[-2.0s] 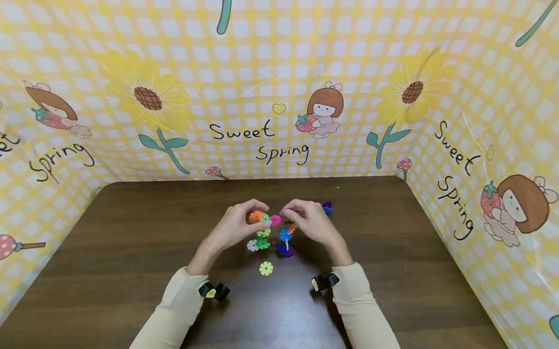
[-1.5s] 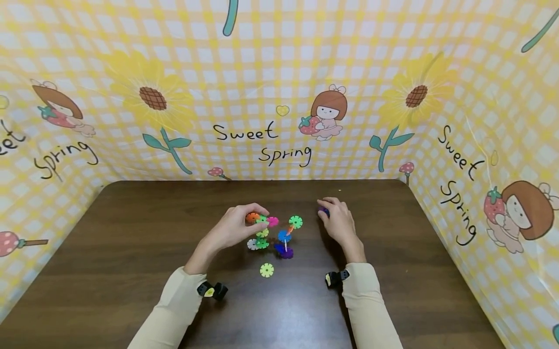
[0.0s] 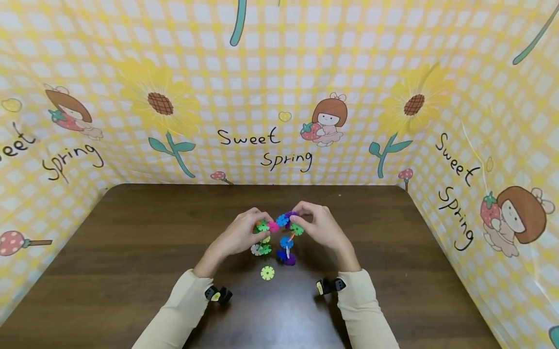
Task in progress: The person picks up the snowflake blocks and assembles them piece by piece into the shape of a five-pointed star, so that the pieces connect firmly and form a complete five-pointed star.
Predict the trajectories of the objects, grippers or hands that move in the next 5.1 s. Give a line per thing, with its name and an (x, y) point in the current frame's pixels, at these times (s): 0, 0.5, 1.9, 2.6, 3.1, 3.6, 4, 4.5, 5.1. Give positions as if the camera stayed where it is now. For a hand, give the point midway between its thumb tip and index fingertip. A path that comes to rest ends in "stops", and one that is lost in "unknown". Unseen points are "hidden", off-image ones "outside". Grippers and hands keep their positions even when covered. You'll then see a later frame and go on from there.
multicolored snowflake block assembly: (275, 243) (275, 242) (265, 238) (262, 229) (263, 228) (264, 231) (267, 235) (270, 236) (271, 236)
purple and blue snowflake block piece: (286, 219) (287, 220) (264, 218) (257, 211) (260, 212) stops
yellow-green snowflake disc: (267, 273) (267, 273) (267, 273) (267, 272) (268, 248) (273, 222) (277, 216) stops
left hand: (263, 231) (264, 228) (262, 223) (255, 213) (258, 214) stops
right hand: (281, 217) (282, 219) (281, 216) (258, 272) (259, 245) (266, 220) (270, 219) (268, 220) (266, 223)

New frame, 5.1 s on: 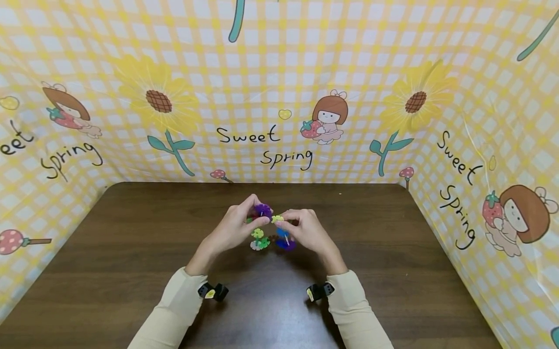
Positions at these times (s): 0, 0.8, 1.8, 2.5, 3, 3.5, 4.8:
multicolored snowflake block assembly: (271, 236) (272, 235) (268, 240) (267, 239) (267, 240) (268, 242) (260, 236)
purple and blue snowflake block piece: (263, 210) (262, 206) (262, 214) (257, 212) (258, 216) (260, 217) (246, 210)
yellow-green snowflake disc: (277, 219) (277, 213) (274, 224) (270, 224) (271, 227) (273, 228) (262, 220)
right hand: (266, 222) (265, 218) (271, 220) (279, 224) (282, 224) (283, 224) (273, 215)

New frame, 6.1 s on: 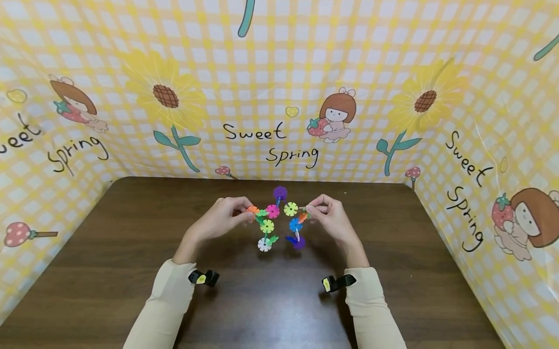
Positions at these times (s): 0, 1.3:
multicolored snowflake block assembly: (279, 224) (278, 239)
purple and blue snowflake block piece: (279, 196) (278, 215)
yellow-green snowflake disc: (291, 208) (287, 224)
right hand: (299, 208) (295, 225)

